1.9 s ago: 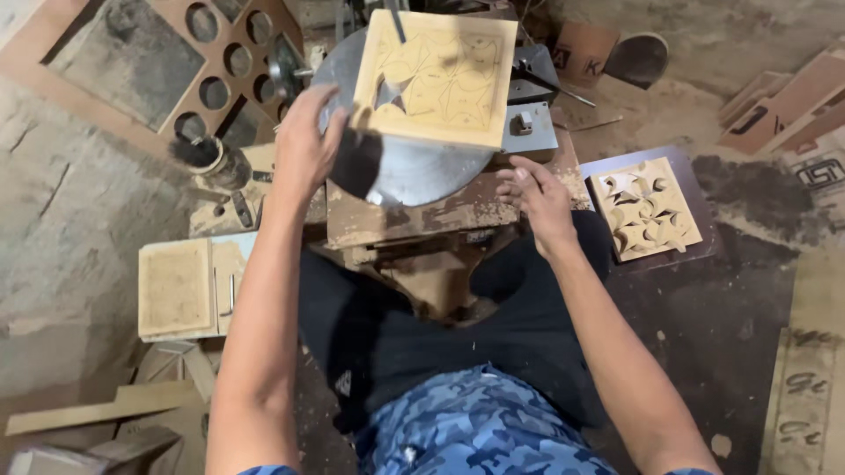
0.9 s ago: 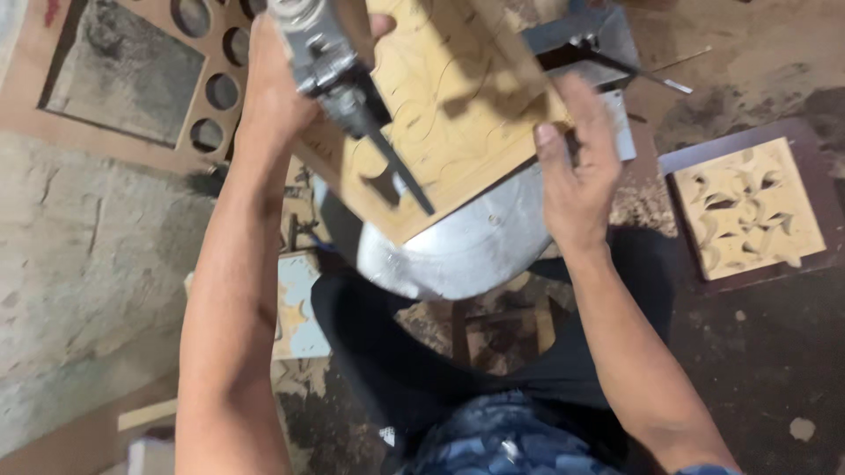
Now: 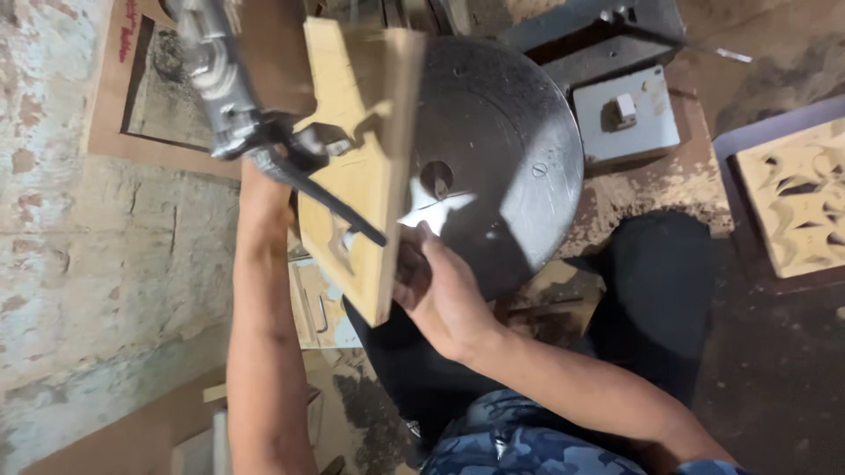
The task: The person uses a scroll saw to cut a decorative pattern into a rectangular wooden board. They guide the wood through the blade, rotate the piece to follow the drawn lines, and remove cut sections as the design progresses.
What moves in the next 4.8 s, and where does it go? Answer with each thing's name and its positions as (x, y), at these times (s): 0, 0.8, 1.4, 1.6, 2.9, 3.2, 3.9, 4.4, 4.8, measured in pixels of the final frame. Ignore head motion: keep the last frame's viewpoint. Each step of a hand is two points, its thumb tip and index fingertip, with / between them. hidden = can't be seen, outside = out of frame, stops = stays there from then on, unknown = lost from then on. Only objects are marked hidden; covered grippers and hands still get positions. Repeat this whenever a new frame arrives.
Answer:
patterned wooden board: (359, 165) (247, 255) (265, 260) (259, 256) (412, 192) (418, 170) (436, 159) (431, 170) (524, 144)
thin scroll saw blade: hidden (316, 222) (326, 222) (322, 226) hidden (382, 170) (396, 155) stops
left hand: (275, 133)/(282, 123) (287, 251)/(300, 249) (294, 247)/(301, 249) (290, 248)/(301, 248) (299, 216)/(284, 200) (413, 170)/(352, 103) (422, 164)/(415, 120) (396, 187)/(379, 130) (386, 197)/(357, 159)
right hand: (428, 224)/(390, 229) (335, 230)/(321, 228) (348, 229)/(332, 231) (340, 233)/(328, 235) (416, 205)/(408, 165) (284, 117)/(273, 84) (259, 88)/(293, 86) (353, 122)/(368, 96) unknown

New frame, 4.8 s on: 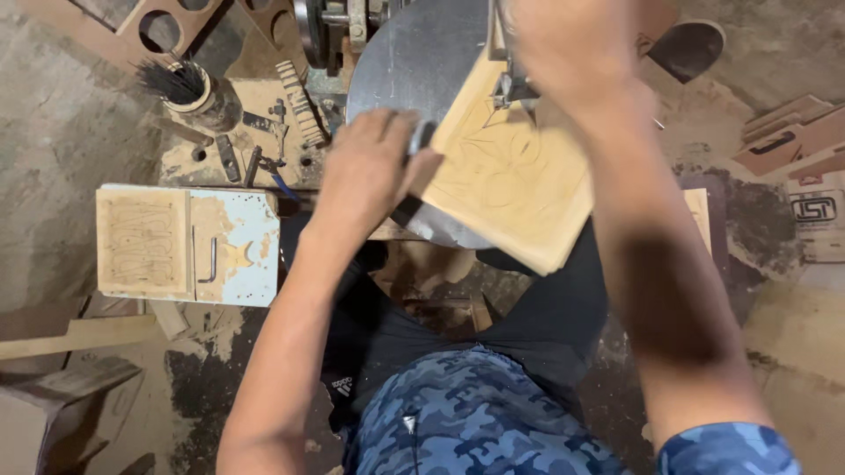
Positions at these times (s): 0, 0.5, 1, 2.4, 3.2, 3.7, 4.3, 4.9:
patterned wooden board: (523, 161) (516, 111) (515, 117) (510, 111) (507, 107) (507, 104) (505, 103) (504, 116)
left hand: (445, 157)/(420, 112) (483, 205)/(462, 106) (484, 202)/(471, 103) (496, 197)/(467, 104) (498, 190)/(461, 101) (500, 186)/(461, 99) (498, 184)/(457, 99) (492, 208)/(451, 115)

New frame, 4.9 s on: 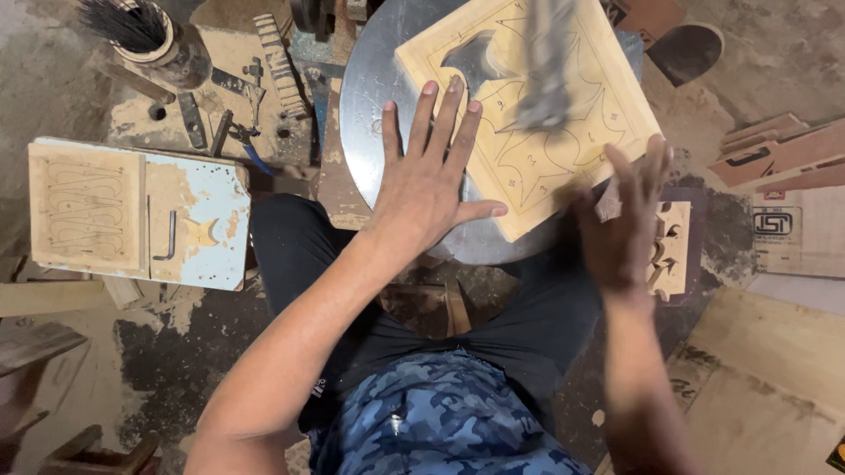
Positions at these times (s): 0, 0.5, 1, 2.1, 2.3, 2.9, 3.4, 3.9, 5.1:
patterned wooden board: (529, 111) (485, 73) (451, 149) (432, 149) (433, 148) (433, 145) (438, 127) (441, 120) (458, 89)
left hand: (504, 216)/(470, 104) (498, 240)/(466, 160) (392, 184)/(360, 131) (382, 194)/(338, 140) (384, 196)/(341, 144) (384, 192)/(339, 137) (375, 157)/(340, 102) (374, 126)/(348, 68) (477, 238)/(464, 149)
right hand: (568, 198)/(600, 155) (589, 143)/(603, 105) (554, 137)/(581, 91) (543, 134)/(530, 116) (539, 127)/(535, 101) (540, 127)/(529, 110) (541, 131)/(539, 114) (537, 140)/(541, 114) (527, 146)/(565, 100)

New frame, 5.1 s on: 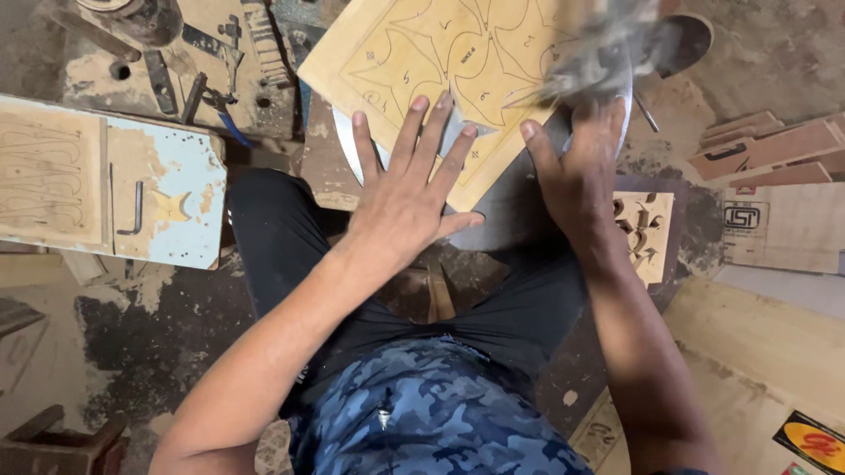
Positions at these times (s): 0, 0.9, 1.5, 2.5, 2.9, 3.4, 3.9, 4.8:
patterned wooden board: (458, 63) (485, 44) (489, 40) (434, 77) (440, 148) (440, 149) (443, 147) (453, 157)
left hand: (473, 226)/(463, 130) (450, 210)/(472, 104) (434, 203)/(476, 101) (528, 50)/outside (471, 87)/(475, 12) (467, 82)/(476, 16) (466, 81)/(474, 13) (462, 103)/(470, 36)
right hand: (528, 129)/(570, 81) (525, 133)/(579, 91) (521, 134)/(568, 103) (523, 154)/(536, 123) (527, 134)/(529, 102) (515, 145)/(533, 108) (515, 141)/(530, 106) (541, 144)/(542, 120)

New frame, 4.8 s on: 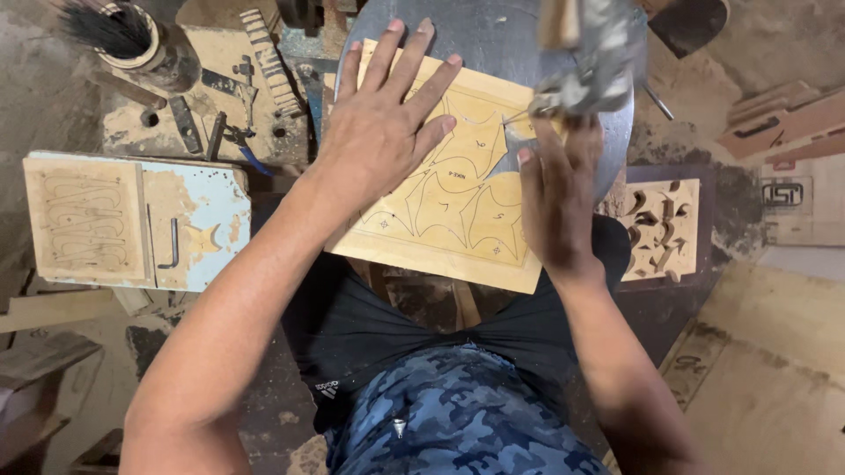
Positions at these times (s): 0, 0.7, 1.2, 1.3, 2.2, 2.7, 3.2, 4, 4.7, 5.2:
patterned wooden board: (449, 172) (455, 171) (456, 166) (457, 164) (457, 156) (457, 155) (462, 148) (461, 152) (465, 148) (465, 146)
left hand: (451, 120)/(452, 56) (444, 122)/(428, 61) (440, 117)/(419, 57) (440, 117)/(419, 57) (443, 105)/(430, 44) (449, 100)/(439, 38) (451, 96)/(439, 34) (448, 106)/(417, 42) (447, 120)/(428, 61) (447, 125)/(415, 67)
right hand: (534, 150)/(532, 127) (546, 112)/(523, 105) (538, 96)/(522, 76) (538, 93)/(527, 72) (546, 99)/(534, 85) (537, 112)/(539, 88) (521, 195)/(544, 154) (540, 173)/(543, 145) (563, 135)/(550, 123) (569, 118)/(559, 120)

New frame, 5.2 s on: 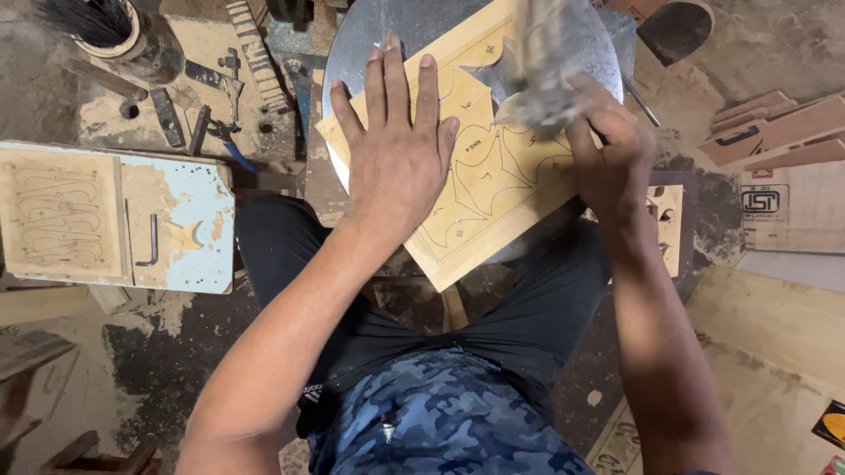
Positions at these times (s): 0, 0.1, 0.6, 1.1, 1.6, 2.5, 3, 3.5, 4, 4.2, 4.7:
patterned wooden board: (467, 142) (469, 140) (464, 140) (476, 146) (495, 145) (498, 119) (499, 122) (504, 124) (510, 128) (502, 123) (499, 121)
left hand: (450, 121)/(420, 61) (451, 121)/(420, 60) (452, 115)/(430, 56) (507, 69)/(501, 20) (479, 75)/(457, 11) (463, 165)/(421, 104) (461, 158)/(424, 99) (458, 142)/(433, 74) (449, 108)/(415, 32) (443, 90)/(423, 17) (442, 68)/(419, 8)
right hand: (571, 118)/(561, 120) (573, 113)/(562, 107) (540, 125)/(548, 101) (497, 169)/(513, 135) (531, 138)/(557, 96) (532, 74)/(532, 46) (580, 33)/(557, 36) (552, 83)/(561, 56) (565, 102)/(570, 56) (571, 103)/(582, 48) (573, 112)/(586, 73)

